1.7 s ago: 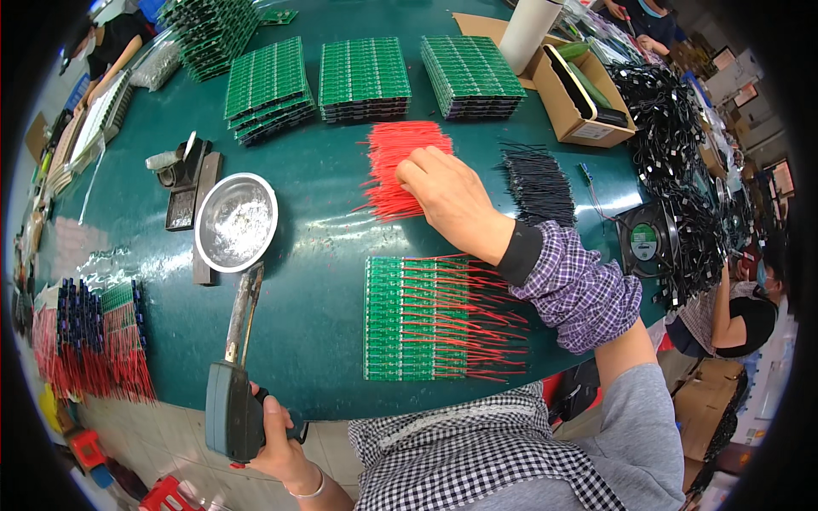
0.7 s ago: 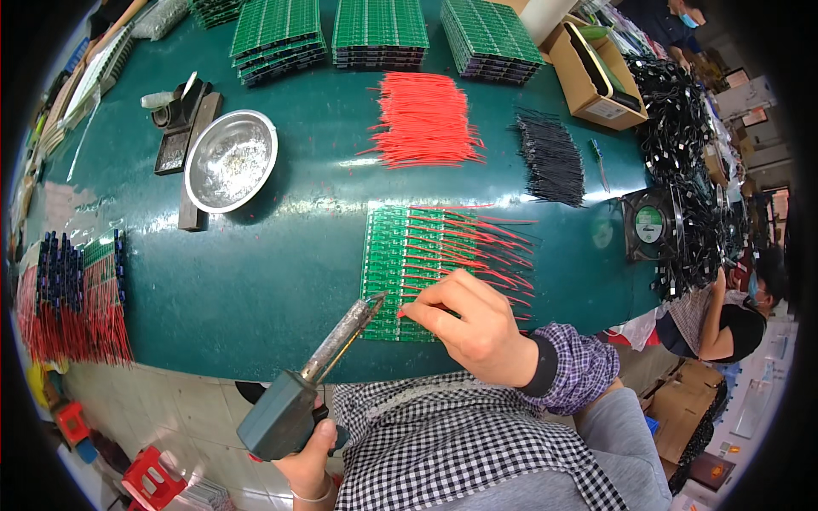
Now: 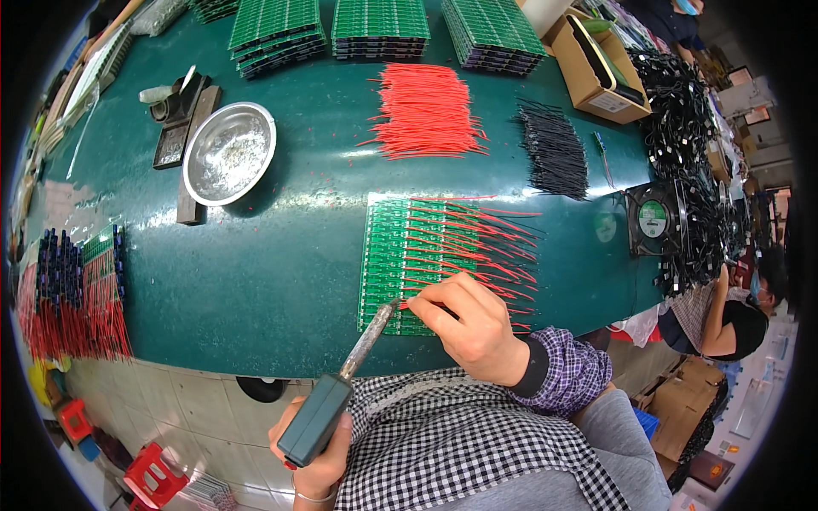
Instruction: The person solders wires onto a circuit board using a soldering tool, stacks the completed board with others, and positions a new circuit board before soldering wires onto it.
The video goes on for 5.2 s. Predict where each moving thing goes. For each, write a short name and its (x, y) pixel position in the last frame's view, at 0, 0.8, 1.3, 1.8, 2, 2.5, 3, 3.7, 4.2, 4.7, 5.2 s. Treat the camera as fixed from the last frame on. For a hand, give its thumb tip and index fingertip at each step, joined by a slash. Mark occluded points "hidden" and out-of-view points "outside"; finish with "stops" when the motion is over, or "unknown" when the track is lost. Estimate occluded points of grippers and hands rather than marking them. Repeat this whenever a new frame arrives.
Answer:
dark green soldering gun: (327, 400) (317, 406) (325, 406) (326, 407) (319, 411) (318, 410) (327, 410) (316, 418) (318, 418) (326, 417) (309, 423)
small bunch of red wires: (406, 304) (406, 304) (405, 312) (405, 311) (405, 310) (404, 323) (404, 318) (405, 317) (404, 329) stops
left hand: (344, 419)/(326, 407) (338, 423)/(323, 414) (341, 426)/(325, 413) (342, 425)/(327, 413) (338, 428)/(324, 419) (337, 428)/(323, 418) (342, 431)/(325, 418) (333, 433)/(321, 426) (334, 434)/(320, 425) (340, 435)/(326, 427) (333, 438)/(316, 428)

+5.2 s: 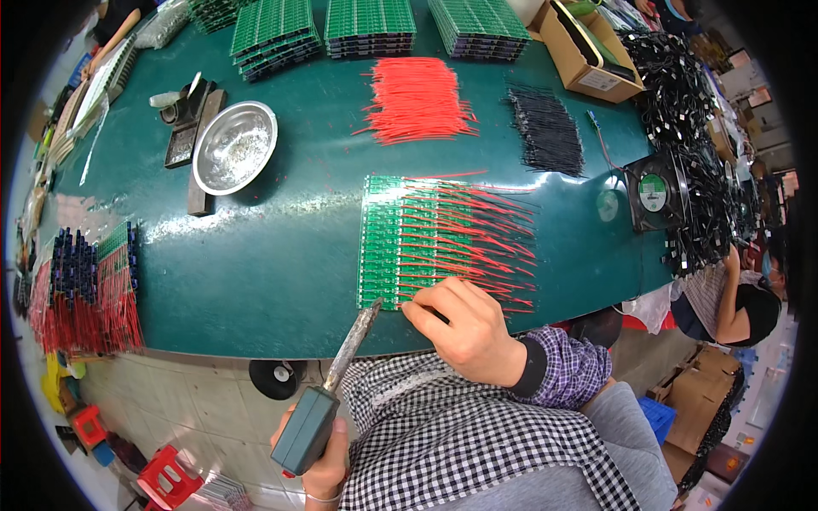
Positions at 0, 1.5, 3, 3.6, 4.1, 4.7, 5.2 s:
dark green soldering gun: (314, 409) (221, 299) (253, 284) (261, 280) (259, 282) (252, 286) (265, 283)
left hand: (338, 424)/(321, 414) (267, 322)/(230, 301) (302, 304)/(272, 290) (293, 302)/(270, 284) (293, 302)/(266, 284) (290, 304)/(261, 287) (299, 303)/(276, 287)
right hand: (423, 324)/(413, 307) (433, 264)/(429, 188) (549, 175)/(549, 164) (549, 174)/(548, 161) (547, 178)/(545, 163) (541, 162)/(535, 146) (543, 159)/(540, 148)

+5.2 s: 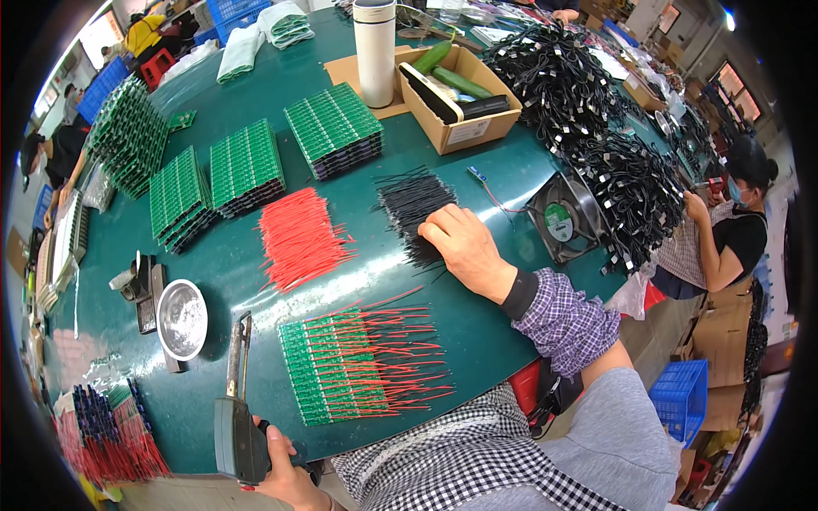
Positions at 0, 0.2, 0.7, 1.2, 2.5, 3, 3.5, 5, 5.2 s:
dark green soldering gun: (236, 418) (236, 418) (226, 423) (221, 432) (286, 413) (269, 427) (224, 430) (225, 432) (244, 422)
small bunch of black wires: (424, 252) (426, 252) (389, 260) (368, 258) (333, 326) stops
left hand: (265, 427)/(246, 418) (264, 428)/(245, 418) (254, 432)/(234, 425) (251, 444)/(226, 433) (301, 432)/(287, 424) (286, 441)/(263, 434) (250, 440)/(224, 427) (246, 442)/(223, 434) (266, 437)/(244, 429)
right hand: (433, 241)/(426, 234) (434, 243)/(427, 235) (410, 270)/(404, 262) (396, 269)/(385, 263) (344, 340)/(327, 325) stops

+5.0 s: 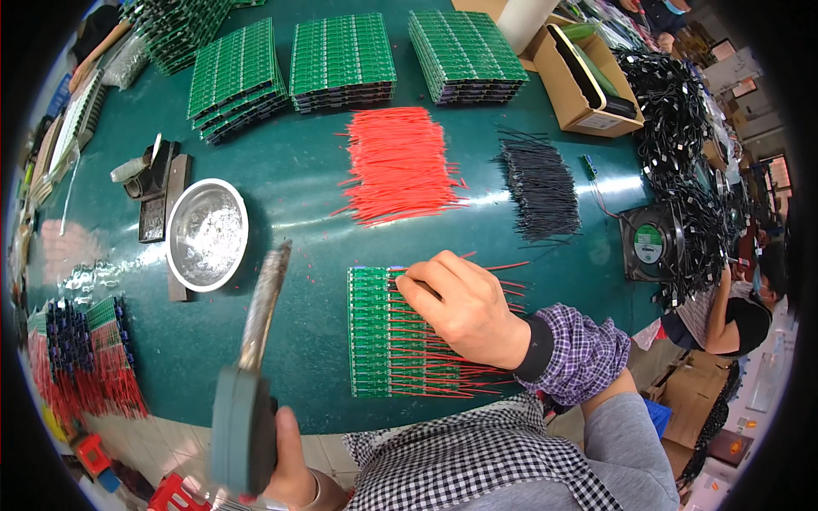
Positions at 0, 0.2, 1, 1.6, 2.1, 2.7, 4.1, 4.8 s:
dark green soldering gun: (244, 396) (267, 382) (326, 374) (190, 372) (288, 391) (320, 388) (281, 402) (321, 397)
left hand: (271, 410)/(240, 398) (294, 402)/(266, 391) (344, 403)/(325, 393) (227, 390)/(195, 376) (313, 414)/(282, 393) (340, 411)/(320, 401) (307, 423)/(277, 403) (344, 417)/(319, 404)
right hand: (421, 300)/(414, 283) (421, 300)/(413, 283) (420, 300)/(412, 283) (418, 299)/(410, 284) (421, 302)/(414, 284) (420, 310)/(411, 288) (424, 308)/(406, 287) (418, 319)/(407, 299)

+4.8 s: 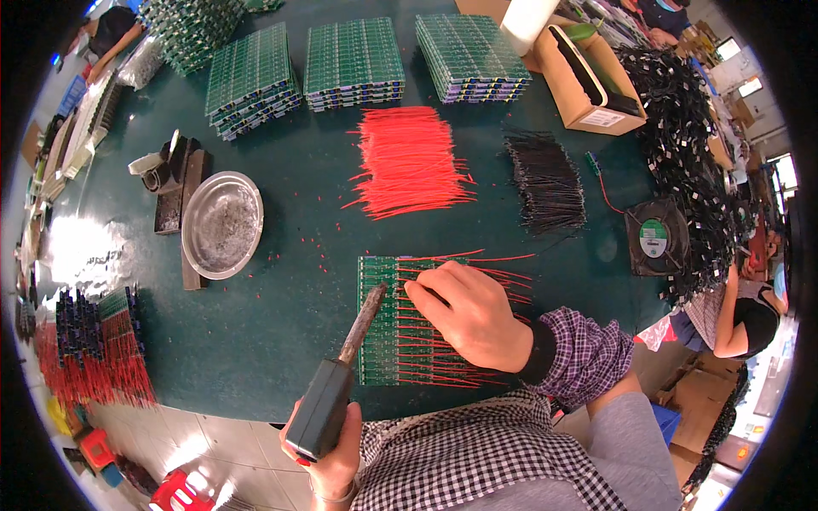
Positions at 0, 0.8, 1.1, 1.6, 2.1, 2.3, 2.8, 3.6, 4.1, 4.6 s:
dark green soldering gun: (330, 385) (332, 388) (325, 392) (327, 393) (337, 391) (339, 390) (335, 399) (326, 402) (339, 399) (333, 407)
small bunch of black wires: (427, 290) (427, 289) (427, 289) (429, 296) (428, 298) (428, 297) (427, 297) (428, 307) stops
left hand: (352, 405)/(327, 392) (350, 407)/(330, 395) (349, 414)/(325, 398) (353, 413)/(327, 396) (354, 414)/(335, 404) (356, 412)/(335, 402) (352, 420)/(334, 406) (349, 422)/(327, 410) (355, 419)/(337, 412) (355, 426)/(335, 414)
right hand: (426, 308)/(416, 288) (426, 307)/(418, 288) (425, 307)/(416, 288) (432, 315)/(416, 291) (431, 318)/(416, 294) (433, 318)/(416, 293) (425, 316)/(416, 295) (432, 328)/(415, 303) (427, 323)/(418, 307) (426, 322)/(417, 306)

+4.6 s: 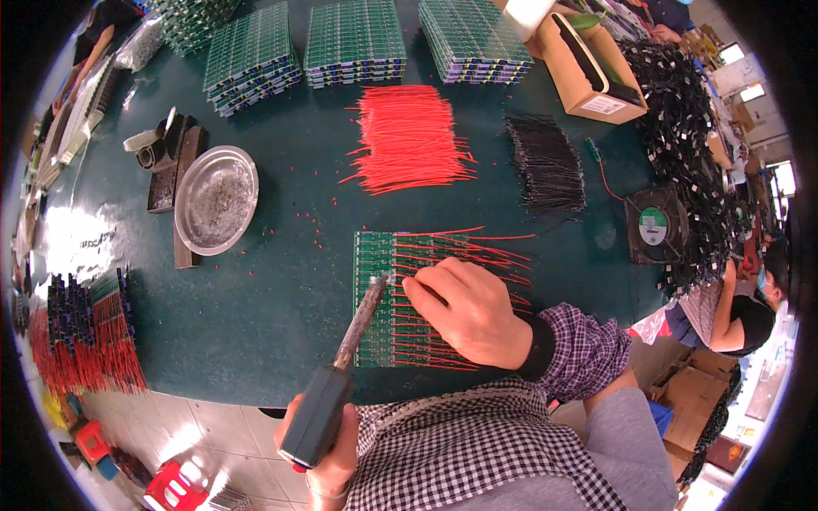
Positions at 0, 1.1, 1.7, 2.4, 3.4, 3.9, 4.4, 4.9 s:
dark green soldering gun: (326, 391) (332, 390) (337, 388) (327, 397) (338, 396) (252, 418) (186, 343) (189, 349)
small bunch of black wires: (426, 286) (426, 296) (426, 298) (426, 297) (426, 305) (424, 304) (438, 311) hidden
left hand: (349, 411)/(328, 398) (349, 413)/(331, 402) (353, 411)/(333, 402) (347, 417)/(330, 406) (353, 419)/(335, 410) (277, 419)/(247, 413) (219, 359)/(196, 345) (228, 357)/(227, 366)
right hand: (423, 303)/(415, 286) (423, 312)/(416, 296) (424, 315)/(415, 297) (424, 313)/(416, 297) (424, 321)/(415, 305) (421, 318)/(413, 305) (435, 328)/(427, 309) (534, 232)/(533, 215)

